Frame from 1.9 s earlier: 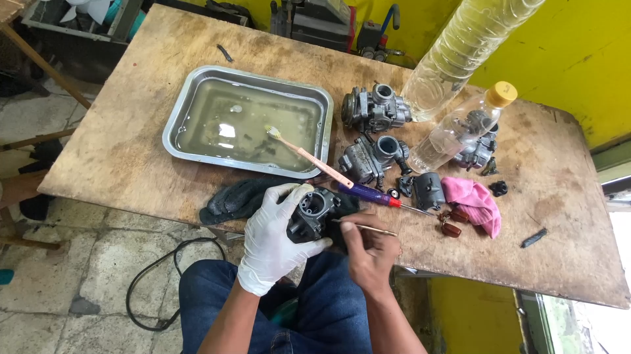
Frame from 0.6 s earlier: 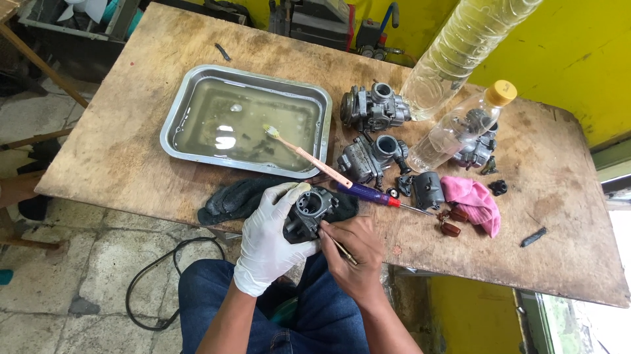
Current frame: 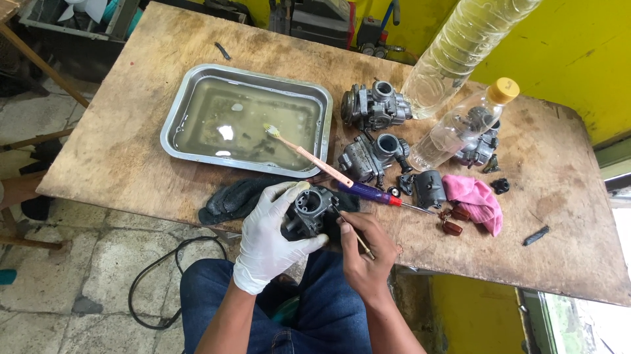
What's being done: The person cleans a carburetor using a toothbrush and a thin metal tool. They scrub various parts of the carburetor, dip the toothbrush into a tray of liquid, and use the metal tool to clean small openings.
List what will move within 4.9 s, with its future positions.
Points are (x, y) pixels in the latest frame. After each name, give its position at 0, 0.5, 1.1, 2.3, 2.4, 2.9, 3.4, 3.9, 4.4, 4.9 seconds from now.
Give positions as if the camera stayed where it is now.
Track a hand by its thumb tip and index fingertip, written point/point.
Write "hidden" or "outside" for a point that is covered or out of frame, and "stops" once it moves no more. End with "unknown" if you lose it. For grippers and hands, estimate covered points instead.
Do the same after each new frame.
thin metal pick tool: (357, 236) (356, 237) (360, 242) (362, 233) (354, 228) (353, 228) (337, 229) (353, 235) (338, 239) (339, 236)
left hand: (325, 237)/(306, 183) (317, 233)/(303, 182) (310, 198)/(304, 181) (304, 174)/(306, 191) (306, 173)/(307, 191) (307, 174)/(307, 191) (304, 171)/(304, 191) (304, 173)/(299, 195) stops
right hand: (345, 224)/(340, 215) (341, 221)/(332, 212) (341, 230)/(331, 222) (341, 229)/(337, 224) (330, 222)/(325, 221) (331, 222)/(328, 227) (322, 218)/(316, 221) (335, 220)/(328, 220) (326, 219)/(319, 218) (326, 217)/(320, 215)

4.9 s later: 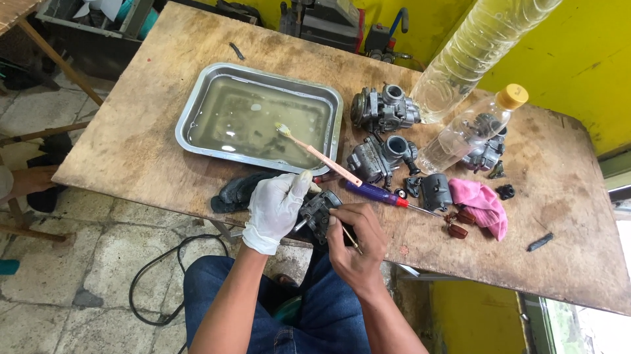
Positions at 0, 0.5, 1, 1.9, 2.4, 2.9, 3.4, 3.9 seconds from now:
thin metal pick tool: (347, 234) (349, 232) (381, 229) hidden hidden hidden hidden hidden
pink toothbrush: (319, 155) (319, 155) (319, 155) (319, 155) (307, 159) (332, 151) (339, 162) (348, 176)
left hand: (311, 174)/(309, 195) (311, 174)/(308, 198) (306, 169)/(320, 182) (327, 242)/(330, 184) (328, 241)/(330, 182) (329, 241)/(330, 181) (328, 240)/(331, 181) (330, 233)/(312, 185)
right hand: (335, 215)/(329, 213) (339, 214)/(332, 210) (367, 213)/(356, 212) (366, 196)/(360, 185) (347, 187)/(336, 169) (361, 177)/(351, 165) (365, 194)/(357, 176) (379, 215)/(366, 197)

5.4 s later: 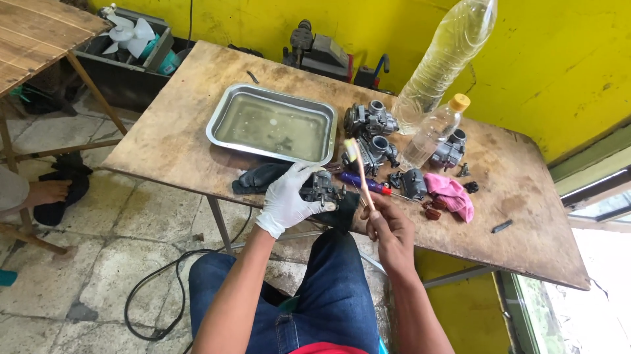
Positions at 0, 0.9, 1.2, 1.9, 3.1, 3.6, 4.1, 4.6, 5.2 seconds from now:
pink toothbrush: (363, 179) (354, 191) (361, 192) (366, 187) (366, 196) (366, 195) (375, 182) (365, 168) (357, 166)
right hand: (374, 213)/(368, 192) (351, 202)/(337, 188) (344, 187)/(336, 183) (350, 179)/(329, 174) (353, 192)/(332, 187) (350, 190)/(335, 183) (349, 182)/(338, 175) (341, 183)/(331, 184) (338, 184)/(329, 188)

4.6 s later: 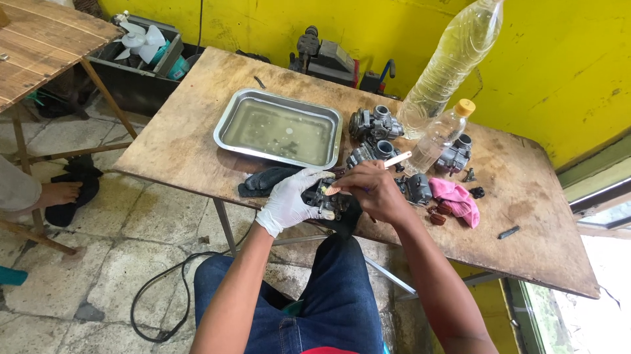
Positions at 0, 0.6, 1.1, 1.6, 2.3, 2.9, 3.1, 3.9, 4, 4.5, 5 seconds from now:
pink toothbrush: (369, 172) (362, 171) (363, 168) (364, 170) (366, 168) (363, 172) (370, 163) (361, 160) (364, 156) (371, 175) (374, 182)
right hand: (345, 187)/(336, 188) (343, 188)/(334, 191) (344, 183)/(335, 187) (346, 185)/(337, 190) (346, 185)/(338, 187) (341, 192)/(334, 192) (344, 179)/(336, 179) (342, 176)/(325, 180) (343, 174)/(329, 176) (347, 185)/(340, 185) (346, 188)/(342, 189)

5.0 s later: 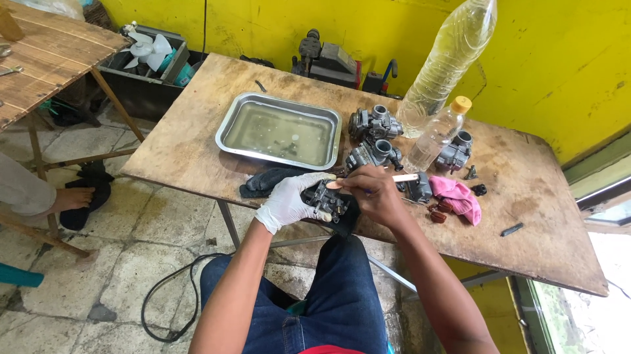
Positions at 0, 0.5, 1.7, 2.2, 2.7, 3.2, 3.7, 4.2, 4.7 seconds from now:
pink toothbrush: (372, 181) (369, 181) (362, 177) (367, 166) (365, 169) (356, 171) (360, 168) (370, 164) (376, 158)
right hand: (344, 187)/(340, 188) (345, 191)/(336, 193) (342, 193)/(334, 195) (346, 181)/(337, 182) (345, 185)/(333, 189) (337, 187)/(326, 194) (338, 184)/(332, 187) (342, 177)/(335, 181) (344, 174)/(337, 176)

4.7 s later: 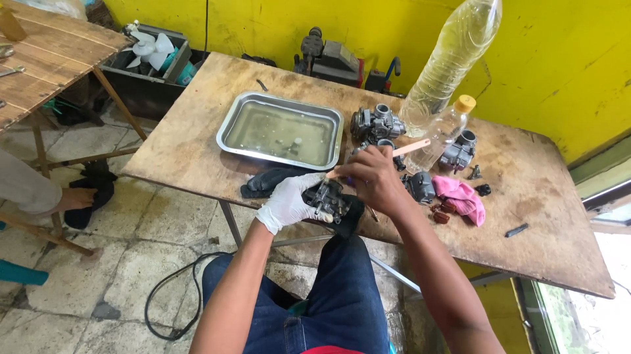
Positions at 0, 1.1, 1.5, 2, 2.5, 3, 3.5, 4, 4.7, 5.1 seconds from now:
pink toothbrush: (379, 158) (369, 184) (366, 180) (370, 175) (368, 178) (366, 174) (374, 173) (365, 180) (366, 179) (380, 177)
right hand: (346, 174)/(339, 176) (348, 196)/(335, 198) (345, 194)/(334, 198) (349, 187)/(340, 191) (346, 190)/(332, 196) (347, 189)/(335, 193) (351, 184)/(344, 185) (345, 192)/(336, 194) (343, 193)/(336, 196) (358, 178)/(349, 177)

